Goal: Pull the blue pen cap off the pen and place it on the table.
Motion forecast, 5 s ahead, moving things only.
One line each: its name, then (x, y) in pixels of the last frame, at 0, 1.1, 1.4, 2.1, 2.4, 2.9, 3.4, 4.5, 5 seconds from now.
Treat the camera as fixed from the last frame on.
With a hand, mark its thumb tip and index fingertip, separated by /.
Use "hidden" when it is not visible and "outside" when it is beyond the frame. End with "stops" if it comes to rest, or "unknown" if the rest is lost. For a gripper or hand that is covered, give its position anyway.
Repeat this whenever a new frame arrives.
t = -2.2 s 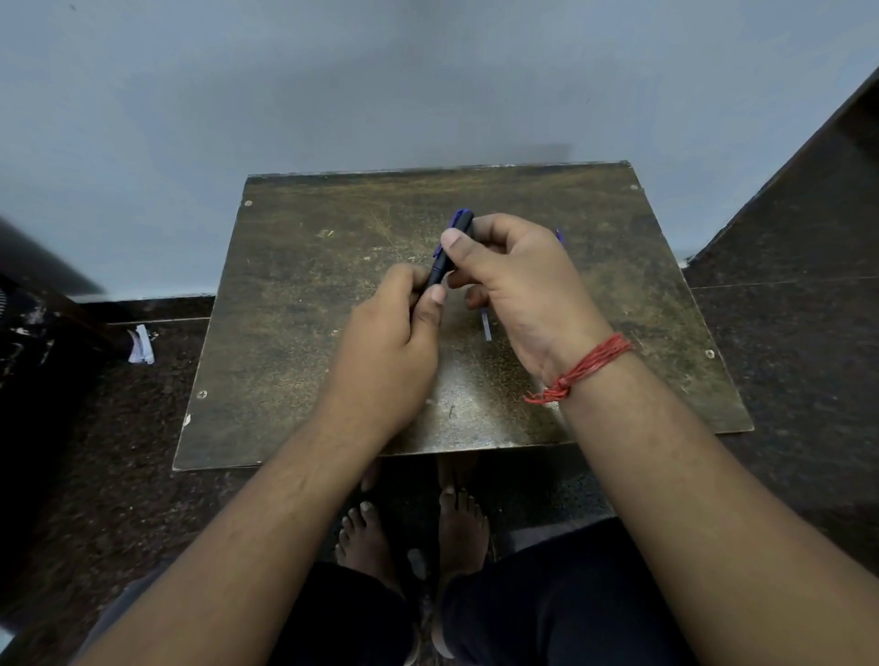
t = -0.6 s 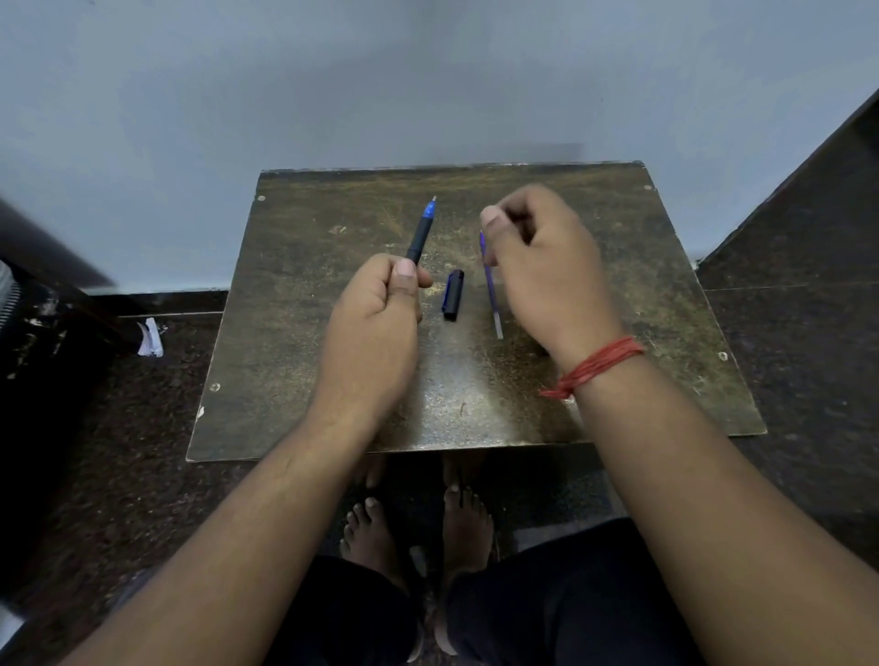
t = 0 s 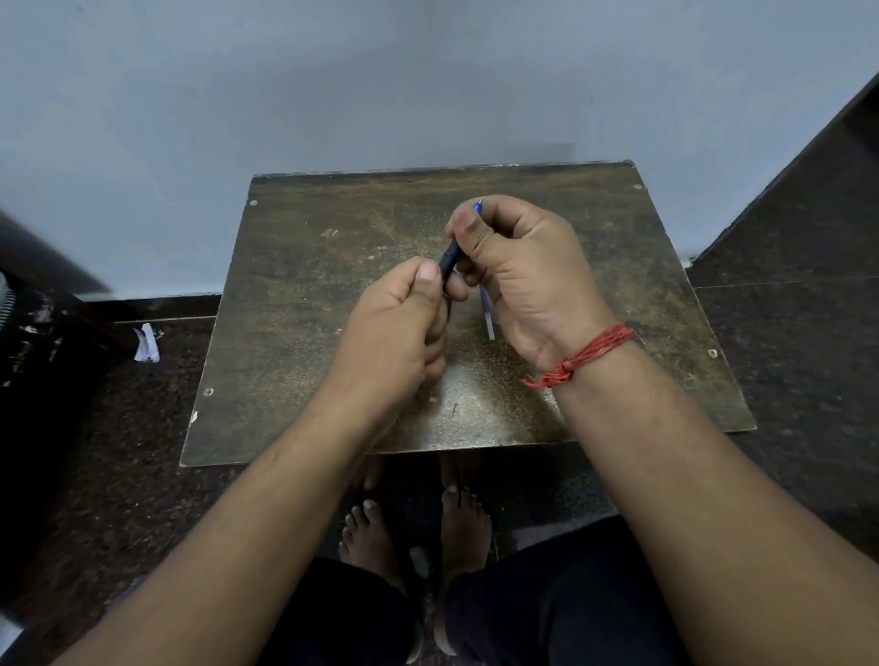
black pen grip section with blue tip: (460, 242) (450, 240) (452, 237) (453, 238) (452, 236) (454, 237) (456, 238) (460, 239) (486, 218)
left hand: (429, 260)/(456, 295) (423, 280)/(447, 298) (415, 272)/(443, 306) (416, 273)/(439, 307) (413, 273)/(439, 307) (416, 273)/(439, 308) (418, 274)/(443, 308) stops
right hand: (449, 218)/(451, 237) (445, 241)/(455, 241) (460, 243)/(446, 227) (451, 230)/(459, 231) (461, 229)/(457, 212) (459, 232)/(454, 215) (462, 230)/(453, 219) (454, 231)/(462, 232) (494, 213)/(489, 197)

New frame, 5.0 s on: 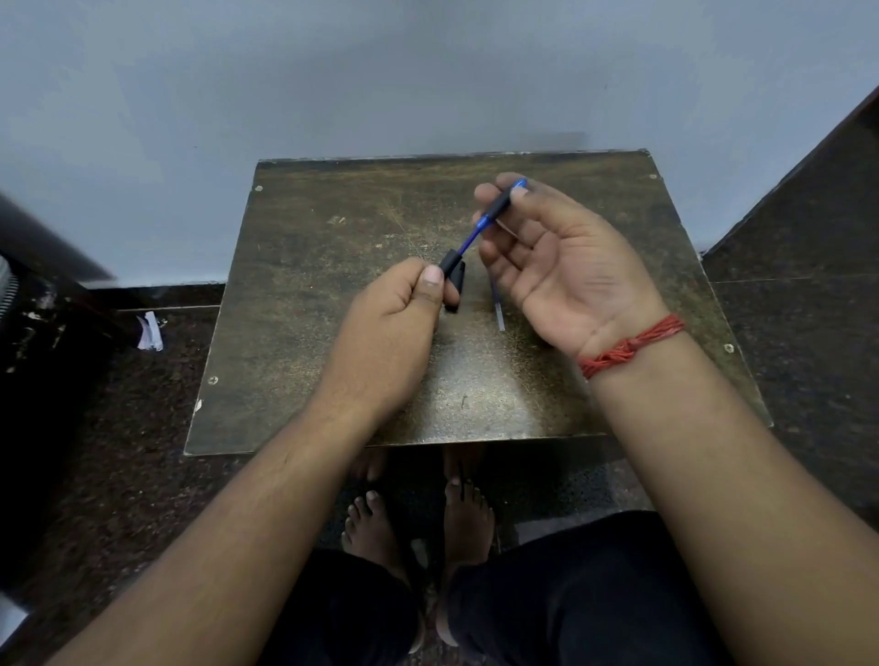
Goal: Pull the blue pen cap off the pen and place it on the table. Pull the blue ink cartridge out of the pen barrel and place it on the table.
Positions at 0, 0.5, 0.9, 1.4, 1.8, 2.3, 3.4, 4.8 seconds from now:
black pen barrel: (448, 264) (425, 246) (417, 239) (417, 243) (429, 253) (443, 264) (443, 265) (434, 257)
black pen grip section with blue tip: (501, 203) (509, 192) (471, 245) (472, 270) stops
blue ink cartridge: (470, 239) (442, 214) (433, 206) (434, 211) (451, 218) (480, 219) (601, 277) hidden
blue ink cartridge: (496, 293) (496, 293) (496, 293) (496, 293) (496, 293) (496, 293) (496, 293) (495, 215)
left hand: (432, 266)/(454, 301) (408, 251)/(440, 283) (401, 247)/(433, 278) (401, 248)/(433, 281) (415, 256)/(444, 290) (430, 267)/(452, 302) (429, 268)/(453, 300) (420, 260)/(448, 293)
right hand: (508, 199)/(503, 183) (506, 198)/(500, 197) (467, 234)/(476, 233) (507, 195)/(497, 207) (438, 230)/(444, 241) (479, 213)/(493, 216) (604, 234)/(605, 240) (501, 250)/(523, 272)

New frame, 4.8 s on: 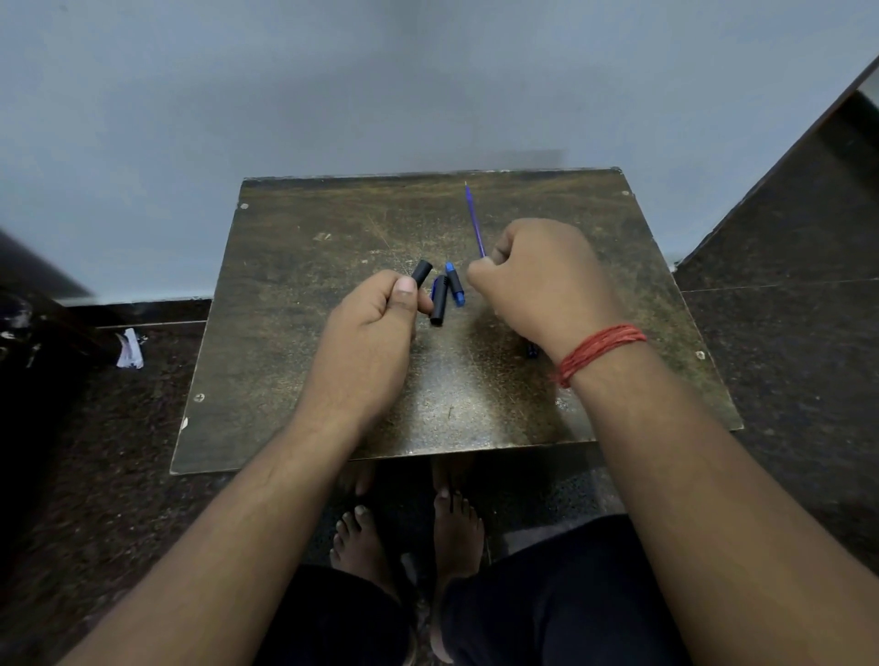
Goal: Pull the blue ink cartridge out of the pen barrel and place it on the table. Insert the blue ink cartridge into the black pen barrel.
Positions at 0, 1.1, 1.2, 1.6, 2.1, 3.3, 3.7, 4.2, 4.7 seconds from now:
black pen barrel: (419, 273) (427, 280) (427, 279) (432, 279) (427, 277) (433, 282) stops
black pen grip section with blue tip: (455, 284) (455, 284) (455, 284) (455, 284) (455, 284) (518, 217) (508, 224) (499, 227) (488, 236)
blue ink cartridge: (477, 233) (495, 229) (491, 226) (454, 252) (447, 251) (455, 256) (457, 258) (457, 264) (456, 270)
left hand: (405, 276)/(433, 307) (411, 283)/(438, 314) (414, 284)/(438, 316) (419, 283)/(441, 314) (416, 281)/(441, 314) (420, 286)/(442, 320) stops
right hand: (483, 265)/(505, 286) (471, 241)/(487, 228) (464, 245)/(479, 230) (466, 224)/(469, 233) (480, 226)/(482, 236) (501, 226)/(505, 210) (490, 234)/(490, 223) (484, 243)/(479, 231) (477, 255)/(468, 242)

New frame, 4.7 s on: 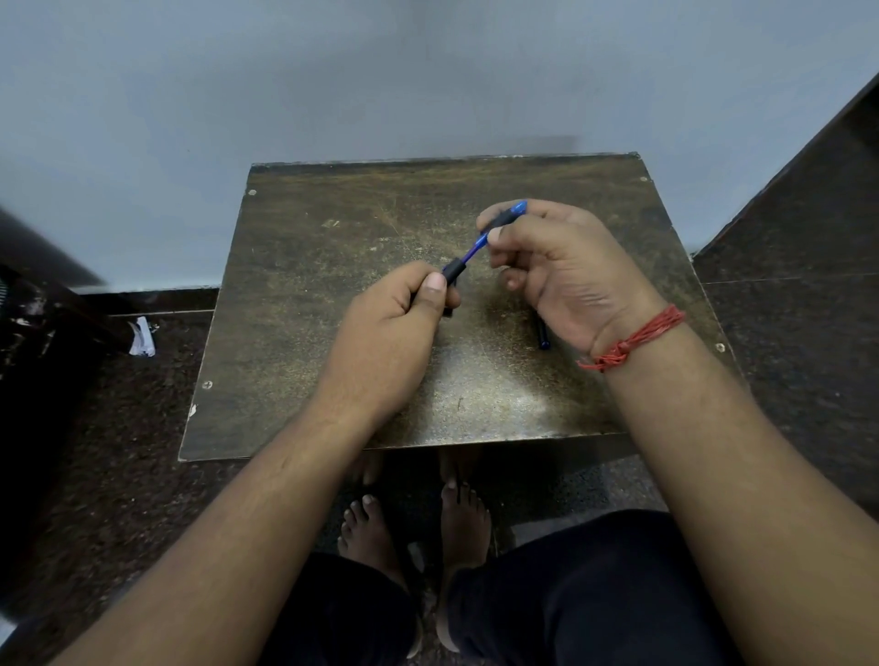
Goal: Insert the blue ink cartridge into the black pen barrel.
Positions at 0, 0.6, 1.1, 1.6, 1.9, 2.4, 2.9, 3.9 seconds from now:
black pen grip section with blue tip: (501, 221) (470, 231) (464, 229) (468, 228) (465, 232) (464, 232) (467, 235) (474, 231)
right hand: (489, 242)/(480, 228) (445, 244)/(467, 251) (466, 230)/(455, 221) (473, 227)/(464, 214) (470, 212)/(474, 217) (469, 222)/(460, 212) (467, 221)/(473, 228) (469, 232)/(479, 228)

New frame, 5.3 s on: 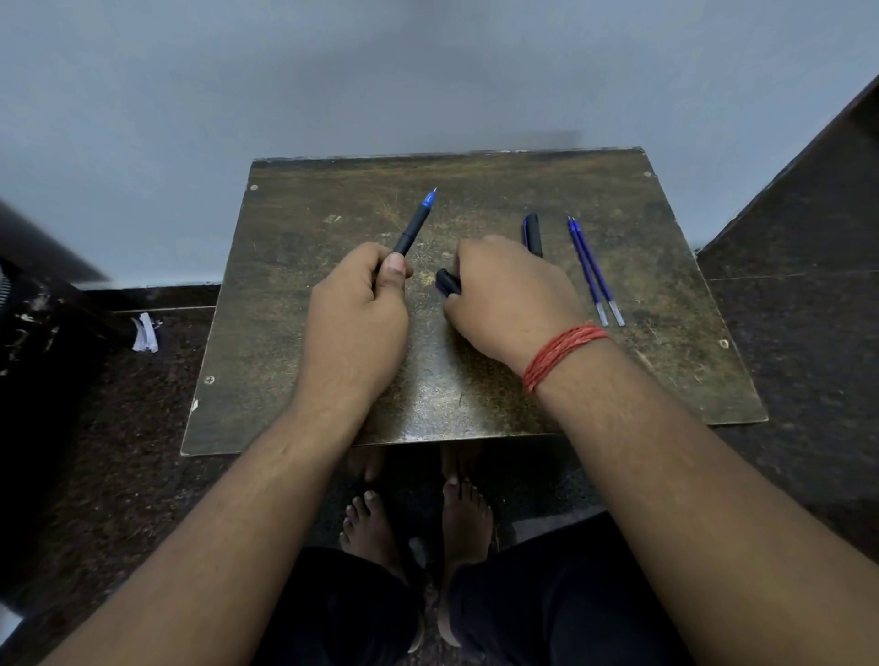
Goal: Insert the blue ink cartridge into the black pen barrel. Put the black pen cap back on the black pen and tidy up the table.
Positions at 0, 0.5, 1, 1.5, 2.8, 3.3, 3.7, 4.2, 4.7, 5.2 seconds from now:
black pen barrel: (400, 250) (422, 259) (446, 272) (430, 265) hidden (502, 292) (468, 266) (396, 271) (399, 280) (399, 280)
black pen cap with blue clip: (449, 284) (502, 207) (514, 197) (458, 226) (496, 233) (493, 239) (463, 237) (389, 242) stops
black pen grip section with blue tip: (420, 216) (445, 227) (475, 242) hidden hidden hidden hidden hidden hidden hidden
blue ink cartridge: (597, 271) (597, 271) (597, 271) (597, 271) (597, 271) (597, 271) (597, 271) (597, 271) (586, 248) (549, 253)
capped black pen: (533, 239) (533, 239) (533, 239) hidden hidden (536, 256) (479, 241) (403, 240) (413, 278) (413, 278)
blue ink cartridge: (586, 272) (586, 272) (586, 272) (586, 272) (586, 272) (586, 272) (586, 272) (586, 272) (580, 250) (542, 253)
left hand: (392, 255)/(417, 277) (412, 261)/(434, 286) (434, 277)/(450, 298) (420, 272)/(439, 291) (442, 275)/(399, 208) (440, 280)/(394, 212) (412, 264)/(360, 205) (358, 259)/(314, 201) (415, 275)/(379, 210) (413, 273)/(376, 207)
right hand: (448, 283)/(457, 278) (497, 216)/(509, 182) (509, 198)/(510, 178) (459, 220)/(449, 215) (495, 230)/(512, 222) (516, 236)/(546, 228) (473, 271)/(484, 237) (386, 274)/(407, 240) (592, 250)/(617, 241) (558, 261)/(560, 257)

